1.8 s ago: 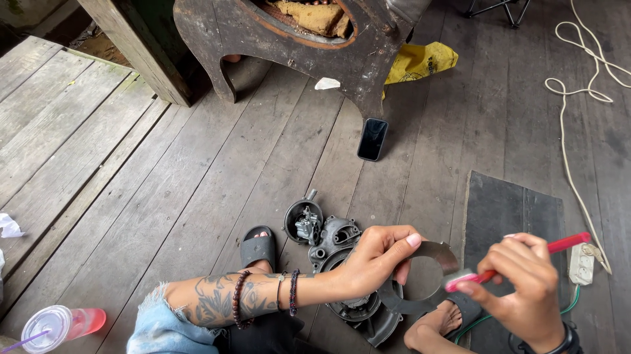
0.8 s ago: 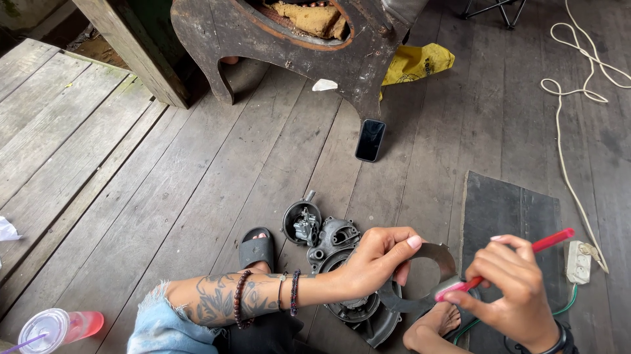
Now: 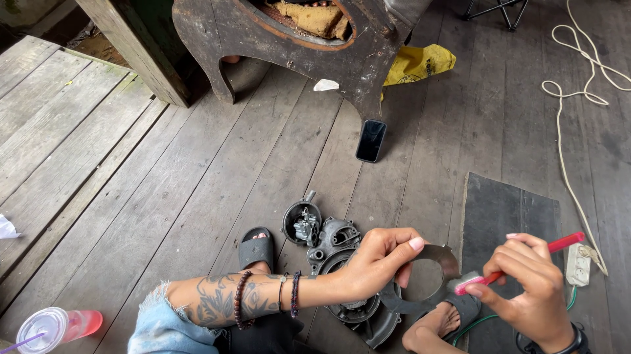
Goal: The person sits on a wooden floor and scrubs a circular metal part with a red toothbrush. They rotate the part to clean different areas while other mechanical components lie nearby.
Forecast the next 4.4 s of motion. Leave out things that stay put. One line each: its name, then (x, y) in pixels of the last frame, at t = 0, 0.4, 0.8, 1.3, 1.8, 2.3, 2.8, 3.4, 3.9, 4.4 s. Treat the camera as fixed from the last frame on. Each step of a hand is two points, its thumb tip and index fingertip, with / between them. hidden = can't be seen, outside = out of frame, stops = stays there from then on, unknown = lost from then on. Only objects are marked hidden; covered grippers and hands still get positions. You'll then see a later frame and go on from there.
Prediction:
red toothbrush: (519, 264) (509, 268) (495, 272) (489, 274) (494, 274) (502, 271) stops
left hand: (418, 243)/(416, 268) (419, 245)/(415, 269) (419, 243)/(416, 268) (413, 238)/(422, 258) (413, 236)/(424, 256) stops
right hand: (461, 286)/(490, 290) (453, 299)/(486, 298) (439, 303)/(470, 302) (433, 307)/(465, 302) (436, 305)/(469, 301) (441, 298)/(473, 298) stops

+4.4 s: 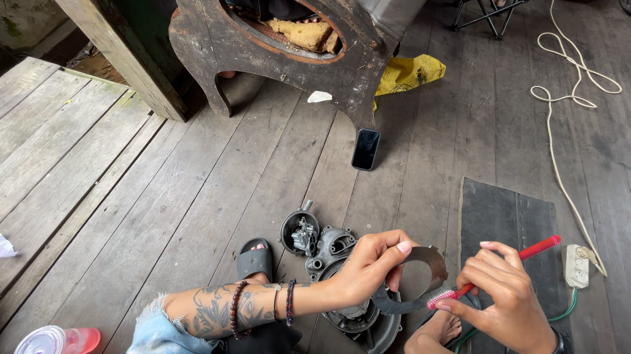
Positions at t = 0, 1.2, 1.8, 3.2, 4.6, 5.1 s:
red toothbrush: (493, 272) (504, 267) (498, 271) (500, 269) (522, 263) (523, 266)
right hand: (435, 303)/(466, 301) (439, 292)/(468, 292) (436, 299)/(466, 297) (438, 296)/(468, 295) (455, 285)/(483, 288) (453, 288)/(480, 291)

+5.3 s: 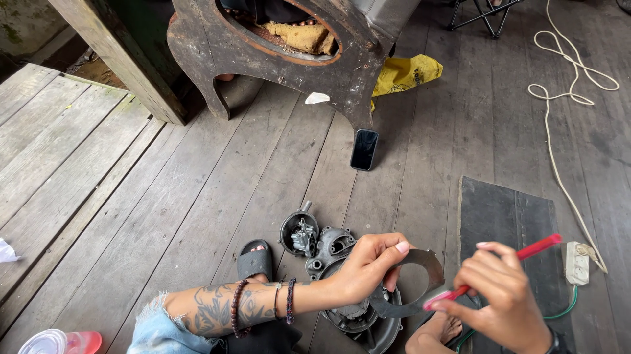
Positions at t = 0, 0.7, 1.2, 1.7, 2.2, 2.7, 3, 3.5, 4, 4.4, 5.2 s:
flat metal ring plate: (407, 282) (408, 282) (407, 281) (408, 282) (407, 282) (406, 285) (406, 284) (400, 278) (401, 281) (401, 283) (409, 300)
red toothbrush: (492, 272) (492, 272) (495, 269) (491, 273) (489, 273) (488, 274) (515, 267) (508, 247) stops
left hand: (404, 247)/(410, 267) (406, 247)/(411, 268) (404, 247)/(413, 265) (405, 247)/(409, 268) (403, 246)/(408, 268) (405, 249)/(405, 271) (405, 248)/(404, 271) (394, 241)/(408, 259) (398, 248)/(407, 265) (398, 248)/(410, 266) (405, 254)/(417, 280)
right hand: (431, 304)/(465, 301) (433, 304)/(465, 300) (438, 298)/(469, 296) (435, 305)/(465, 301) (431, 304)/(463, 301) (434, 304)/(464, 300) (457, 283)/(482, 290) (443, 268)/(469, 269) (447, 278)/(474, 280) (444, 285)/(474, 285) (448, 270)/(472, 277)

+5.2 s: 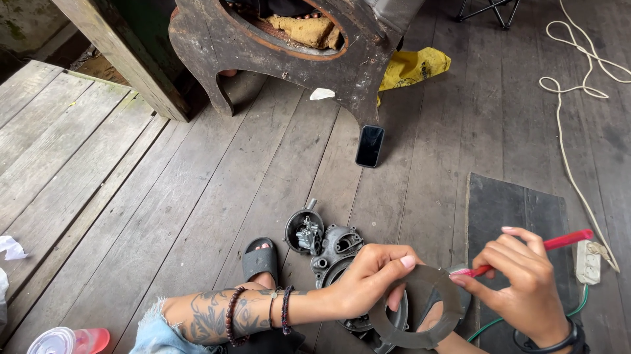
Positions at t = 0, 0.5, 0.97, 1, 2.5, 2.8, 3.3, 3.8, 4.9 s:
flat metal ring plate: (414, 306) (413, 302) (412, 304) (414, 304) (409, 291) stops
red toothbrush: (519, 256) (510, 277) (509, 279) (509, 280) (501, 269) (499, 270) (502, 270) (485, 274) (492, 270)
right hand: (454, 274)/(479, 281) (461, 310)/(491, 308) (455, 317)/(489, 312) (454, 318)/(489, 312) (441, 303)/(471, 298) (441, 305)/(470, 300) (441, 303)/(471, 299) (432, 313)/(460, 302) (438, 306)/(465, 298)

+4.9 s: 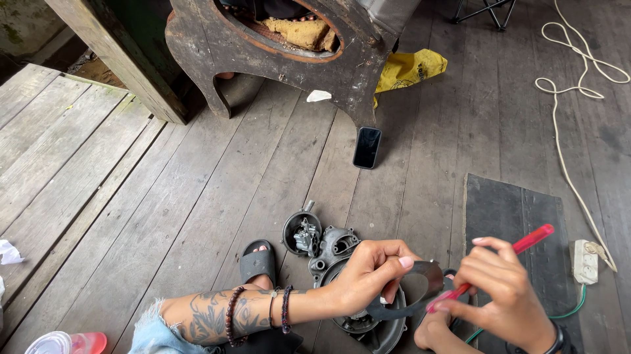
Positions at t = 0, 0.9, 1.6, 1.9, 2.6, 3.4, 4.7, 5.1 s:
flat metal ring plate: (406, 290) (408, 292) (405, 293) (377, 318) outside outside outside outside
red toothbrush: (489, 269) (488, 275) (497, 272) (574, 296) outside outside outside outside
left hand: (407, 260)/(415, 276) (408, 260)/(415, 278) (398, 252)/(412, 271) (350, 272)/(378, 287) outside outside outside outside
right hand: (435, 306)/(463, 297) (435, 313)/(464, 304) (429, 302)/(464, 297) (499, 302)/(524, 303) outside outside outside outside

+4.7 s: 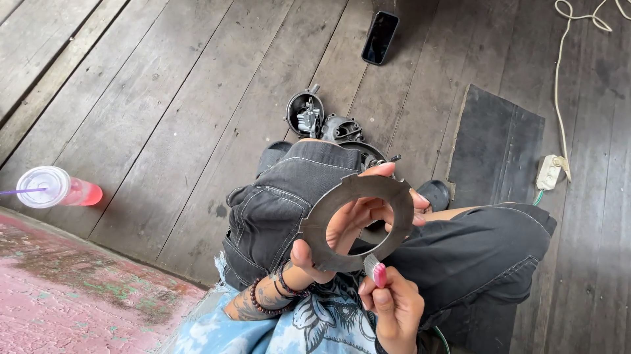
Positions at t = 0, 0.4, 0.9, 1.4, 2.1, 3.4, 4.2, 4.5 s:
flat metal ring plate: (357, 222) (356, 242) (357, 239) (354, 237) (363, 235) (355, 234) (369, 240) (385, 244)
red toothbrush: (381, 285) (380, 289) (381, 289) (379, 288) (380, 282) (398, 285) (390, 294) (404, 281)
left hand: (306, 251)/(399, 168) (308, 281)/(394, 190) (314, 277)/(398, 191) (314, 276)/(393, 187) (317, 271)/(403, 187) (310, 277)/(390, 183) (374, 321)/(376, 206) (385, 308)/(390, 226)
right hand: (376, 286)/(363, 292) (374, 287)/(363, 293) (375, 287)/(364, 293) (372, 285)/(362, 294) (374, 282)/(362, 290) (399, 283)/(383, 285) (388, 292)/(376, 299) (407, 285)/(385, 298)

